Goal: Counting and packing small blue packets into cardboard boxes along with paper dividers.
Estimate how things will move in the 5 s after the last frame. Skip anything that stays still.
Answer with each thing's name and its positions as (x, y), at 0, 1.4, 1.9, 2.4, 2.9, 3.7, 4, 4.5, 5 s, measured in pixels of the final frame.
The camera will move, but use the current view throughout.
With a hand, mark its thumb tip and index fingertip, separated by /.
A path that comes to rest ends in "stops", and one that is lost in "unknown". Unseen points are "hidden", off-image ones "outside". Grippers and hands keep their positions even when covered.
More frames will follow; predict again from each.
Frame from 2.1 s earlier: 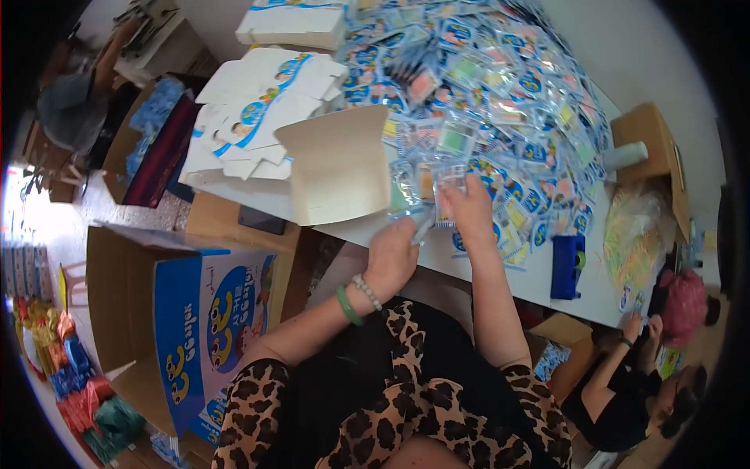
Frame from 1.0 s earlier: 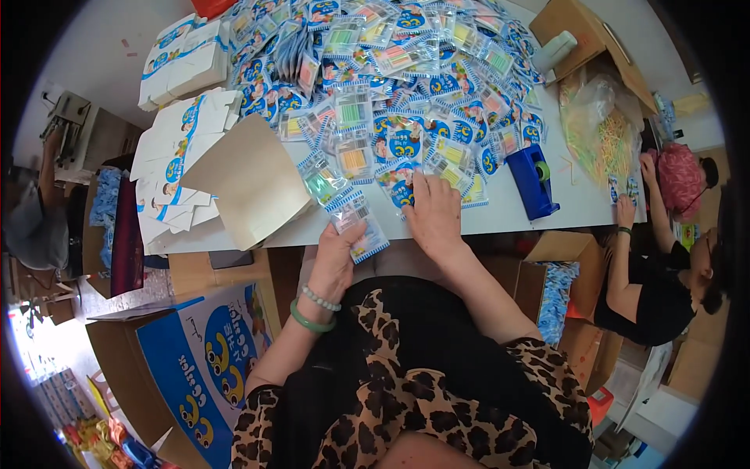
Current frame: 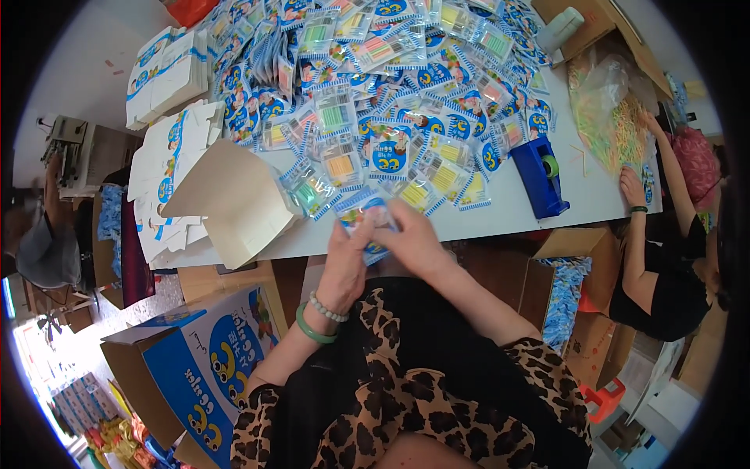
bunch of small blue packets: (366, 223) (370, 229) (373, 230) (338, 244) (350, 277) (338, 248) (346, 233) (350, 237) (353, 236)
blue packet with green sticks: (309, 190) (309, 190) (309, 190) (309, 190) (321, 188) (366, 221) hidden hidden hidden
left hand: (366, 215)/(368, 202) (370, 217)/(372, 206) (375, 219)/(376, 208) (344, 240)/(342, 221) (356, 293)/(356, 264) (340, 241)/(344, 224) (355, 236)/(354, 213) stops
right hand: (379, 225)/(384, 214) (439, 198)/(446, 180) (453, 186)/(459, 180) (359, 257)/(361, 243) (340, 205)/(339, 189) (371, 224)/(369, 204) (355, 253)/(365, 229) (432, 194)/(432, 181) (469, 201)/(489, 193)

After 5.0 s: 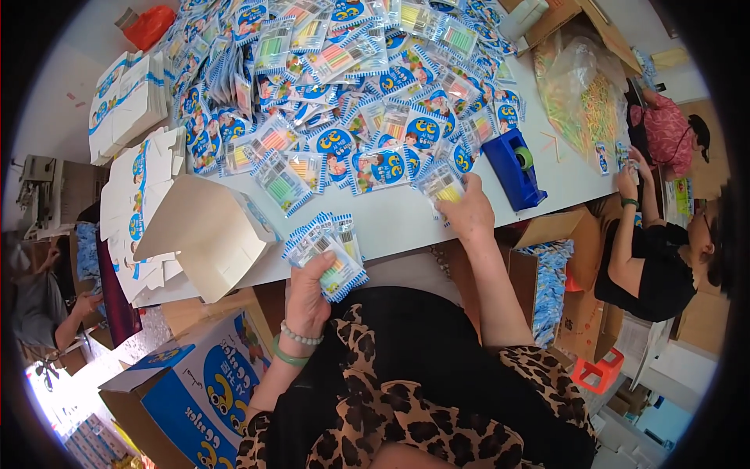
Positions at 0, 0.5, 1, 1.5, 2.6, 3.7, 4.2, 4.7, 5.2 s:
bunch of small blue packets: (327, 254) (327, 256) (330, 256) (327, 274) (317, 275) (323, 267) (327, 257) (181, 272) (238, 232)
blue packet with yellow sticks: (441, 188) (438, 210) (377, 173) (319, 178) (377, 201) (403, 205) hidden hidden hidden
left hand: (333, 255)/(330, 230) (334, 256)/(329, 230) (337, 257)/(332, 233) (336, 280)/(333, 251) (326, 277)/(319, 253) (331, 263)/(326, 242) (342, 268)/(323, 235) (192, 270)/(188, 239) (245, 229)/(218, 217)
right hand: (441, 201)/(460, 190) (450, 217)/(458, 202) (400, 175)/(389, 154) (335, 194)/(338, 173) (397, 226)/(395, 204) (400, 217)/(406, 180) (332, 285)/(334, 241) (268, 229)/(260, 216) (261, 253)/(264, 250)

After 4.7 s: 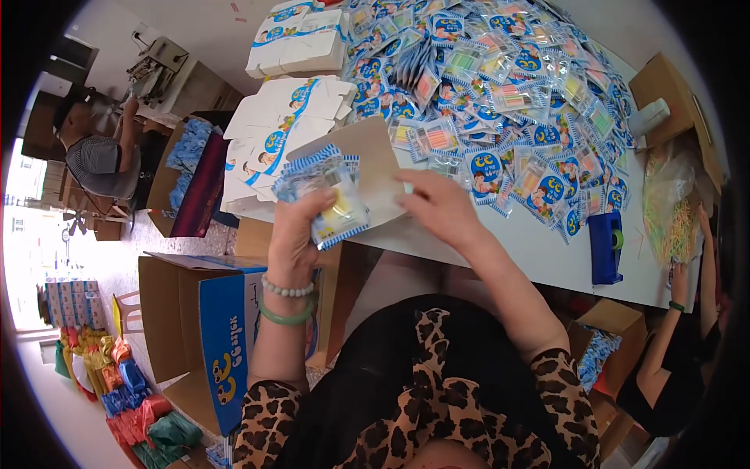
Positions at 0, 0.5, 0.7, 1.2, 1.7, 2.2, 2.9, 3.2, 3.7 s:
bunch of small blue packets: (323, 195) (369, 196) (370, 198) (362, 205) stops
small open white cardboard box: (363, 182) (350, 176) (351, 180) (347, 188) stops
blue tape dispenser: (606, 247) (606, 247) (606, 247) (606, 247) (606, 247) (606, 247) (609, 248) (619, 271) (619, 271)
left hand: (339, 198)/(341, 173) (379, 196)/(355, 175) (377, 200)/(358, 182) (364, 199)/(346, 179) (363, 216)/(370, 203) (454, 284)/(471, 276) (456, 250)/(463, 241) stops
right hand: (411, 202)/(407, 189) (390, 220)/(395, 219) (391, 223)/(396, 222) (390, 228)/(394, 225) (416, 241)/(412, 221) (533, 239)/(557, 223) (601, 256)/(625, 242) (617, 222)/(632, 205) (589, 200)/(602, 198)

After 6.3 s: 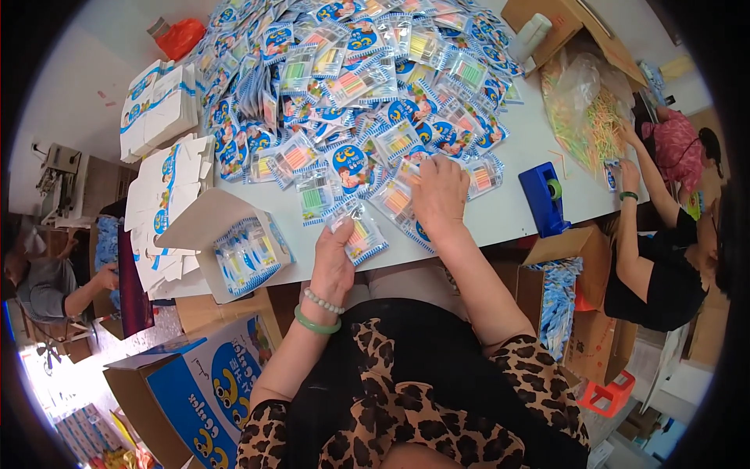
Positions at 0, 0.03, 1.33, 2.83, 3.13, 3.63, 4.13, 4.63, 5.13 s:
bunch of small blue packets: (357, 231) (356, 231) (335, 244) (355, 250) (371, 237) (356, 245) (347, 242) (382, 236) (350, 247)
left hand: (348, 219)/(353, 208) (348, 218)/(353, 207) (339, 238)/(337, 223) (360, 245)/(353, 227) (362, 228)/(363, 214) (358, 232)/(356, 221) (345, 227)/(347, 215) (360, 224)/(364, 215) (349, 234)/(350, 224)
right hand: (416, 177)/(425, 164) (415, 177)/(425, 163) (341, 258)/(351, 241) (434, 240)/(427, 232) (383, 238)/(387, 209) (443, 174)/(446, 163) (391, 190)/(398, 183) (389, 221)/(390, 207) (471, 205)/(467, 188)

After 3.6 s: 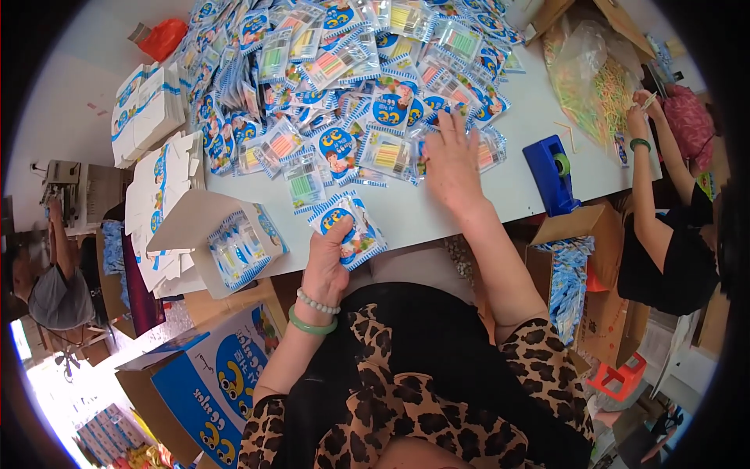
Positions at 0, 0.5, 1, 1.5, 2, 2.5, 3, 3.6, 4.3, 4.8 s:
bunch of small blue packets: (349, 230) (339, 227) (375, 219) (343, 231) (351, 235) (353, 234) (342, 235) (328, 251) (334, 248) (334, 249)
left hand: (349, 216)/(348, 204) (335, 211)/(338, 199) (351, 207)/(357, 197) (340, 219)/(343, 208) (351, 224)/(351, 213) (354, 224)/(355, 215) (345, 222)/(344, 213) (330, 245)/(328, 224) (337, 242)/(335, 224) (336, 243)/(336, 224)
right hand: (438, 149)/(440, 137) (383, 169)/(389, 161) (379, 204)/(380, 188) (470, 182)/(465, 163) (433, 176)/(431, 173) (398, 149)/(405, 140) (402, 204)/(396, 189) (336, 245)/(331, 235) (410, 162)/(407, 153) (392, 157)/(409, 125)

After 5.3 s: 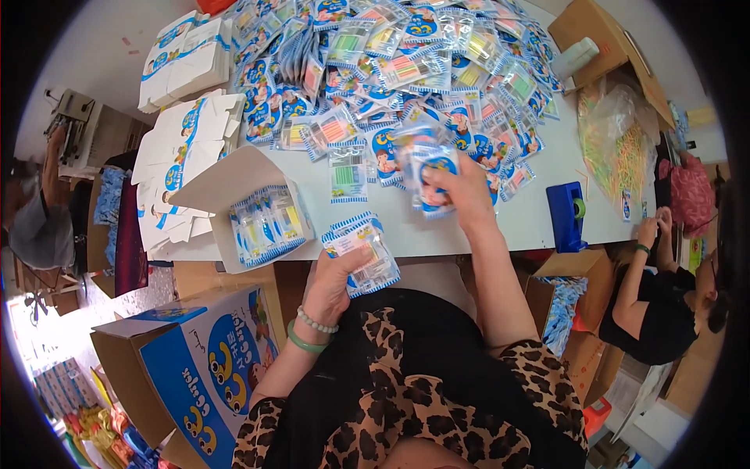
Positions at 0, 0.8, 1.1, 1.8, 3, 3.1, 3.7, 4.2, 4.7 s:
bunch of small blue packets: (361, 253) (361, 244) (385, 253) (369, 240) (370, 239) (370, 238) (375, 239) (387, 230) (330, 249)
small handful of blue packets: (431, 178) (398, 222) (427, 218) (489, 211) (472, 182) (479, 189) (465, 207) (410, 236) hidden
left hand: (368, 251)/(368, 232) (372, 252)/(367, 220) (394, 267)/(397, 223) (368, 239)/(373, 216) (370, 240)/(376, 217) (370, 240)/(375, 216) (385, 236)/(385, 215) (389, 222)/(385, 202) (339, 257)/(329, 217)
right hand: (426, 175)/(427, 160) (415, 238)/(409, 216) (422, 245)/(416, 221) (487, 225)/(491, 207) (475, 201)/(481, 186) (483, 202)/(490, 186) (471, 228)/(481, 198) (401, 240)/(403, 209) (348, 273)/(344, 201)

